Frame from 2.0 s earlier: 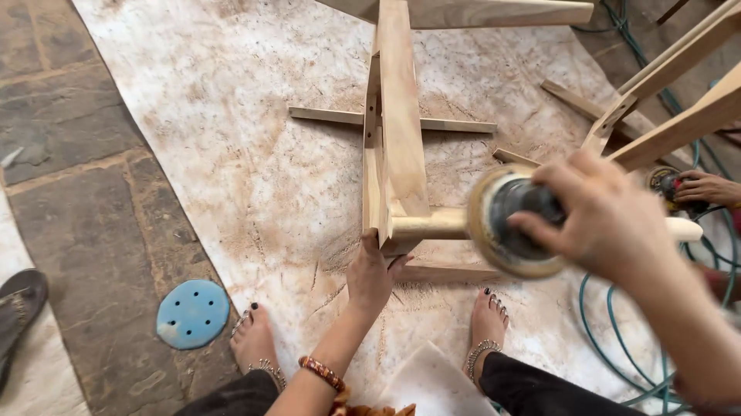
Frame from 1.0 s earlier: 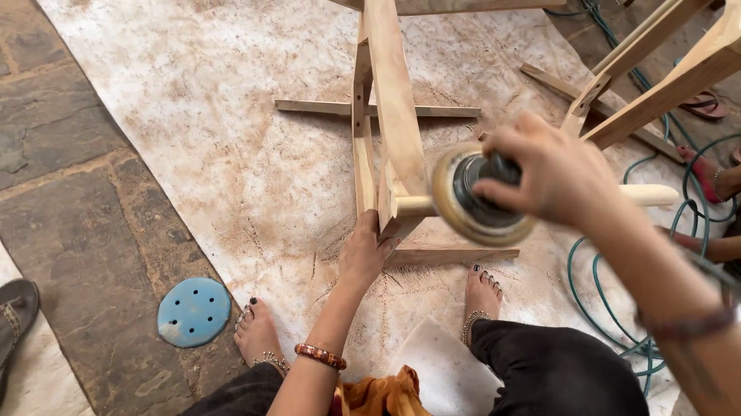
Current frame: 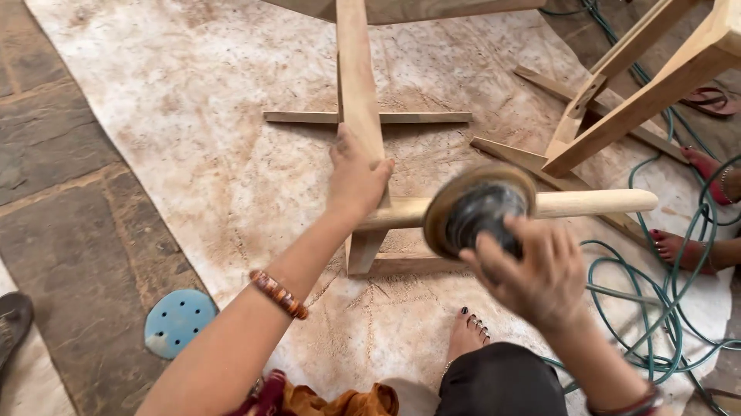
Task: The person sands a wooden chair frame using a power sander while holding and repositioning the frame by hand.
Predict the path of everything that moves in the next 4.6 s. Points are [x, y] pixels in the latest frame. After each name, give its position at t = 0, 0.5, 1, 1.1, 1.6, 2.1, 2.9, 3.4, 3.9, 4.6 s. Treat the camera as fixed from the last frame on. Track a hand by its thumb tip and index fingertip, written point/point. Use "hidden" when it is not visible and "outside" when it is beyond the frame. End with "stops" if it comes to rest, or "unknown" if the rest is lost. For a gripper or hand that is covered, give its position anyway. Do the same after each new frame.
black round power sander: [480, 215] [516, 184] [500, 225] [506, 202] [570, 214] [613, 183] [666, 184] [566, 208] [552, 196] [615, 177]
wooden chair frame: [360, 116] [362, 112] [360, 109] [359, 109] [358, 109] [359, 116] [354, 105] [353, 101] [354, 98] [360, 93]
left hand: [389, 157]/[336, 121] [391, 162]/[334, 121] [391, 171]/[331, 122] [385, 171]/[329, 123] [382, 165]/[331, 114] [377, 166]/[326, 116] [371, 164]/[319, 119] [369, 160]/[319, 114] [370, 155]/[317, 113] [374, 147]/[322, 117]
right hand: [462, 251]/[481, 238] [496, 168]/[513, 144] [485, 255]/[498, 255] [491, 231]/[515, 216] [558, 223]/[594, 218] [610, 167]/[640, 147] [663, 188]/[700, 185] [545, 232]/[572, 232] [529, 222]/[559, 222] [609, 191]/[640, 196]

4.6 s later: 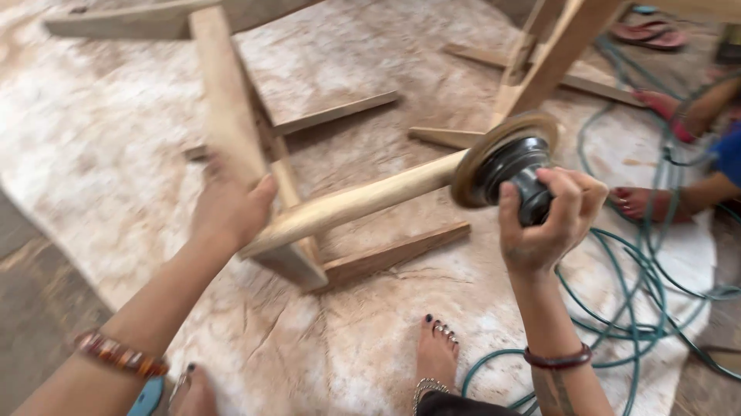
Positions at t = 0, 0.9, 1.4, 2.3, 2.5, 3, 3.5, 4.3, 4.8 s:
black round power sander: [509, 166] [301, 226] [295, 233] [291, 215] [292, 228] [275, 247] [309, 237] [244, 229] [240, 249]
wooden chair frame: [237, 127] [248, 134] [252, 132] [250, 131] [255, 124] [205, 148] stops
left hand: [269, 181]/[208, 160] [264, 175]/[284, 161] [261, 174]/[284, 159] [255, 176]/[282, 159] [255, 168]/[282, 163] [308, 311]/[296, 257] [323, 137]/[330, 133] [315, 202]/[323, 175] [313, 322]/[312, 290]
right hand: [507, 184]/[539, 183] [309, 270]/[307, 246] [304, 272]/[303, 244] [284, 218]/[287, 176] [293, 242]/[294, 203] [331, 307]/[301, 286] [305, 197]/[299, 160] [289, 217]/[281, 179] [302, 289]/[292, 255]

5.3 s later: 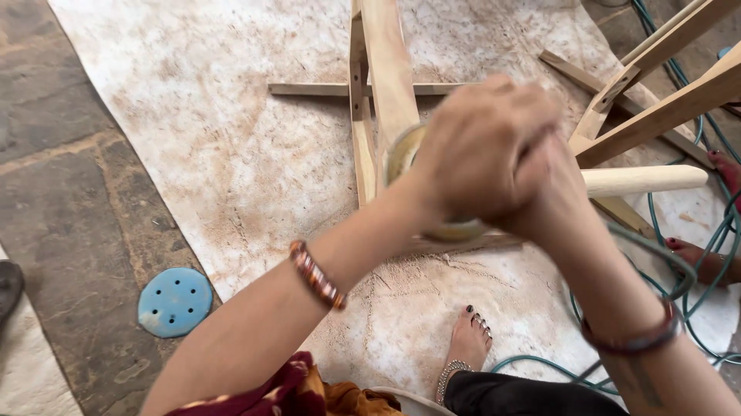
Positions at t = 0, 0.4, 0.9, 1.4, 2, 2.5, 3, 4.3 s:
black round power sander: [434, 179] [438, 176] [474, 175] [470, 192] [467, 192] [513, 186] [504, 176] [585, 151]
left hand: [536, 139]/[541, 129] [533, 258]/[538, 225] [587, 151]/[597, 133] [561, 242]/[568, 221] [537, 100]/[540, 90] [625, 264]/[625, 250] [586, 114]/[580, 116] [648, 208]/[660, 180]
right hand: [468, 188]/[474, 148] [456, 209]/[470, 170] [492, 151]/[500, 116] [473, 182]/[476, 149] [506, 118]/[501, 95] [553, 195]/[545, 172] [521, 141]/[532, 110] [562, 215]/[580, 191]

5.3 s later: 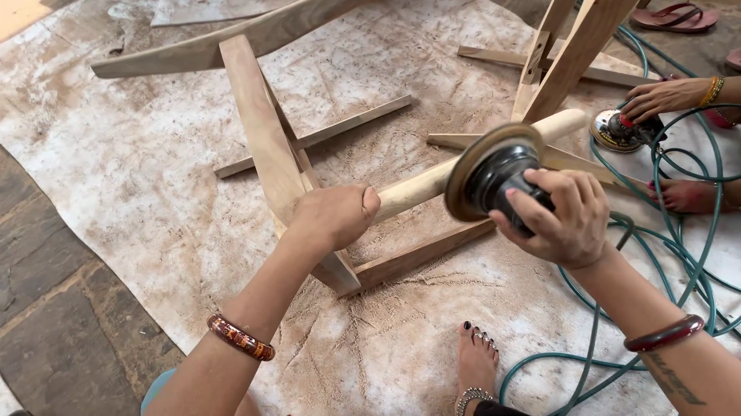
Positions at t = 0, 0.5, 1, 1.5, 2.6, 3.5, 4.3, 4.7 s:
black round power sander: [500, 176] [562, 119] [585, 133] [504, 141] [601, 211] [531, 285] [459, 299] [459, 305]
wooden chair frame: [269, 144] [273, 141] [273, 140] [268, 138] [299, 181] [328, 197] [323, 209] [323, 215]
left hand: [369, 195]/[359, 215] [371, 198]/[364, 216] [375, 195]/[365, 213] [370, 187]/[363, 186] [368, 243]/[291, 218] [372, 240]/[334, 235] [367, 253]/[338, 244] [362, 251]/[334, 242]
right hand: [492, 209]/[515, 192] [542, 92]/[569, 56] [596, 146]/[629, 131] [505, 140]/[529, 96] [561, 189]/[585, 143] [503, 259]/[530, 224] [426, 272]/[451, 238] [422, 279]/[448, 245]

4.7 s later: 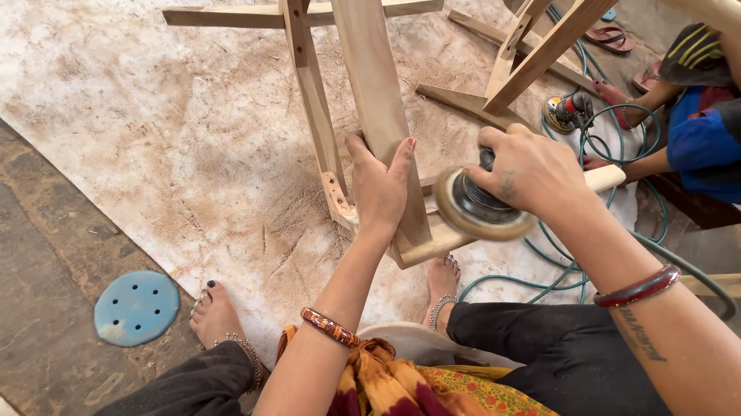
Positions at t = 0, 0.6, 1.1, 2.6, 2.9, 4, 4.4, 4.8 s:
black round power sander: [485, 199] [569, 192] [585, 188] [542, 187] [531, 193] [530, 198] [607, 171] [572, 178]
wooden chair frame: [376, 98] [369, 95] [369, 93] [378, 94] [374, 93] [374, 89] [367, 88] [363, 91]
left hand: [411, 139]/[370, 133] [407, 149]/[365, 141] [403, 148]/[365, 140] [398, 134]/[365, 128] [394, 132]/[366, 130] [388, 131]/[363, 126] [386, 137]/[360, 132] [382, 136]/[359, 136]
right hand: [461, 172]/[483, 150] [555, 166]/[579, 146] [570, 159]/[596, 143] [526, 157]/[552, 136] [514, 162]/[537, 142] [513, 167]/[534, 150] [597, 141]/[621, 125] [561, 146]/[583, 128]

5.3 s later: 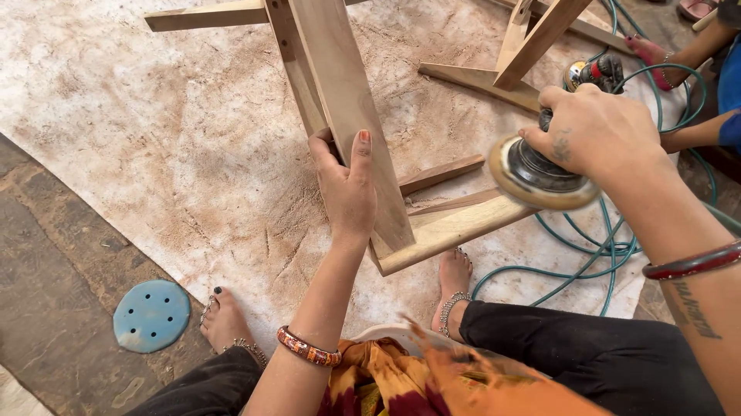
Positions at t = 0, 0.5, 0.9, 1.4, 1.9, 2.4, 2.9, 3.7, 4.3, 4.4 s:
black round power sander: [542, 169] [526, 176] [526, 179] [508, 194] [502, 181] [616, 145] [555, 160] [455, 196] [605, 151] [618, 150]
wooden chair frame: [345, 98] [343, 95] [343, 95] [345, 96] [348, 89] [345, 83] [341, 65] [331, 63] [341, 70] [339, 71]
left hand: [363, 132]/[336, 127] [361, 128]/[335, 126] [361, 126]/[335, 125] [359, 123]/[338, 124] [358, 125]/[337, 119] [361, 131]/[340, 124] [359, 126]/[343, 124] [350, 121]/[336, 121] stops
right hand: [524, 134]/[554, 114] [508, 138]/[537, 117] [505, 142]/[536, 122] [481, 152]/[510, 133] [484, 148]/[506, 127] [602, 109]/[627, 92] [541, 120]/[563, 101] [436, 146]/[451, 131] [598, 112]/[625, 101] [607, 112]/[635, 94]

